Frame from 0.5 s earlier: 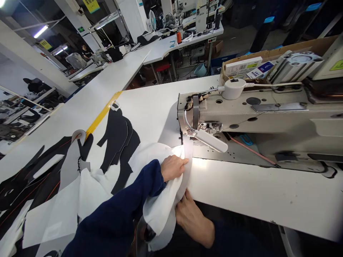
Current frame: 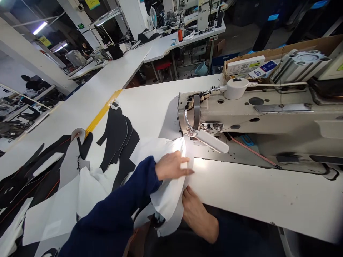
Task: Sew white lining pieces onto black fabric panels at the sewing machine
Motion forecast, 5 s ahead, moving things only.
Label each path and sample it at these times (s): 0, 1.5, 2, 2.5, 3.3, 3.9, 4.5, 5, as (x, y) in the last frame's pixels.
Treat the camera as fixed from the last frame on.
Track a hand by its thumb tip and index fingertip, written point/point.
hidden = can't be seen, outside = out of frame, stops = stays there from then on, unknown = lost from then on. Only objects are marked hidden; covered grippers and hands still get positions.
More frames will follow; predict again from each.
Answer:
white lining piece with grey border: (169, 182) (172, 167) (170, 165) (168, 148) (166, 145) (166, 136) stops
black fabric panel: hidden (190, 150) (189, 156) (187, 160) (155, 203) (162, 196) (159, 194) (168, 185)
left hand: (190, 169)/(190, 161) (183, 151)/(188, 145) (182, 151)/(185, 144) (175, 158)/(182, 151) (188, 161)/(189, 156) unknown
right hand: (174, 201)/(168, 194) (187, 171)/(177, 167) (176, 171)/(170, 164) (160, 193)/(155, 184) (160, 203)/(163, 193) (161, 193)/(168, 178) (163, 195)/(169, 176) (167, 191)/(170, 174)

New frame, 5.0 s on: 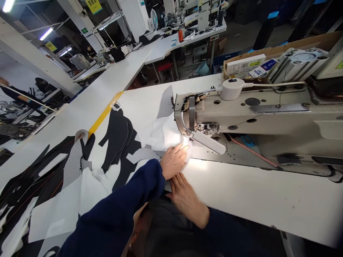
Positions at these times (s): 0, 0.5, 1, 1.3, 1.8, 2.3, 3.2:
white lining piece with grey border: (165, 136) (163, 134) (164, 129) (165, 128) (163, 128) (164, 128) (157, 131)
black fabric panel: (167, 187) (165, 190) (171, 180) (172, 177) (173, 178) (170, 170) (179, 173)
left hand: (187, 162)/(187, 156) (184, 158)/(188, 155) (189, 148)/(189, 145) (188, 146)/(189, 145) (187, 147)/(190, 145) (178, 151)/(185, 151) (186, 146)/(187, 144)
right hand: (166, 193)/(170, 176) (166, 193)/(172, 174) (169, 182)/(175, 164) (168, 180)/(175, 163) (172, 178)/(178, 161) (176, 174)/(179, 160) (182, 173)/(182, 162)

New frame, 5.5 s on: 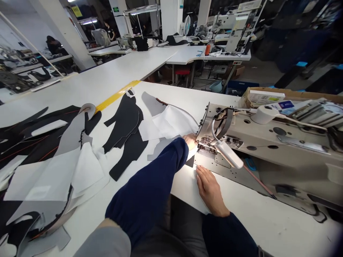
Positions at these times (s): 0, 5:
white lining piece with grey border: (75, 175) (31, 180)
left hand: (196, 140)/(197, 139) (77, 174)/(78, 168)

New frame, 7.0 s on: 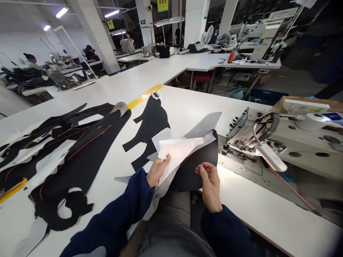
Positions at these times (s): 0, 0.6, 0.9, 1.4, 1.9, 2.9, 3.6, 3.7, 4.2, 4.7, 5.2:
white lining piece with grey border: (176, 156) (176, 160) (174, 161) (178, 158) (183, 163) (193, 179) (196, 181) (194, 181) (194, 179) (201, 166) (200, 160)
black fabric panel: (197, 166) (197, 166) (197, 166) (210, 160) (217, 158) (225, 178) (232, 177) (231, 179) (235, 175) (238, 172) hidden
left hand: (171, 155)/(174, 150) (165, 159)/(166, 161) (169, 148)/(167, 135) (194, 153)/(190, 154) (205, 158)/(203, 147) (219, 164)/(220, 158) (219, 170)/(220, 162) (216, 173)/(218, 164) (215, 169)/(217, 169) (218, 157)/(221, 158) (209, 183)/(215, 177)
right hand: (199, 166)/(199, 163) (182, 174)/(180, 176) (180, 178)/(178, 182) (202, 185)/(203, 170) (186, 193)/(185, 188) (196, 197)/(191, 199) (190, 198)/(183, 195) (185, 200)/(178, 199) (187, 205)/(183, 204) (202, 191)/(199, 188) (189, 209)/(186, 197)

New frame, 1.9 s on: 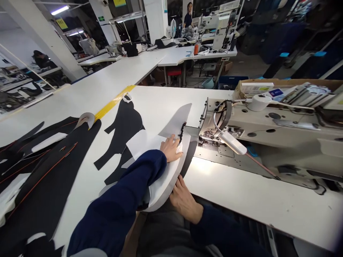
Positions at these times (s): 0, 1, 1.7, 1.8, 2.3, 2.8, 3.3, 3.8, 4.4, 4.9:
white lining piece with grey border: (163, 164) (175, 178) (177, 179) (175, 180) (176, 177) (181, 162) (179, 157) (180, 146) (179, 137) (181, 135)
black fabric panel: (189, 153) (199, 172) (203, 170) (202, 172) (206, 166) (210, 161) hidden hidden hidden (206, 158)
left hand: (183, 153)/(180, 143) (197, 155)/(198, 149) (196, 163)/(197, 154) (194, 167)/(195, 156) (194, 162)/(197, 161) (195, 149)/(198, 149) (190, 177)/(195, 169) (194, 163)/(198, 158) (197, 149)/(197, 140) (193, 161)/(199, 160)
right hand: (170, 194)/(169, 189) (180, 196)/(176, 199) (174, 198)/(167, 197) (169, 202)/(162, 203) (173, 205)/(169, 206) (185, 187)/(181, 185) (176, 210)/(171, 198) (168, 201)/(173, 184) (172, 188)/(178, 173) (175, 184)/(180, 169)

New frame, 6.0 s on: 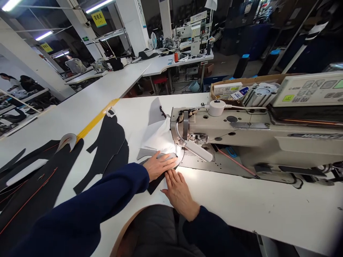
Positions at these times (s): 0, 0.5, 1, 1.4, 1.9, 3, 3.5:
black fabric panel: (156, 183) (159, 184) (161, 187) (157, 188) (159, 182) (166, 181) (168, 180)
left hand: (164, 170)/(177, 165) (169, 168)/(173, 173) unknown
right hand: (161, 188)/(165, 173) (157, 194)/(164, 179) (157, 197)/(164, 181) (158, 192)/(164, 178) (160, 183)/(166, 170) (168, 185)/(170, 173) (168, 184)/(170, 173)

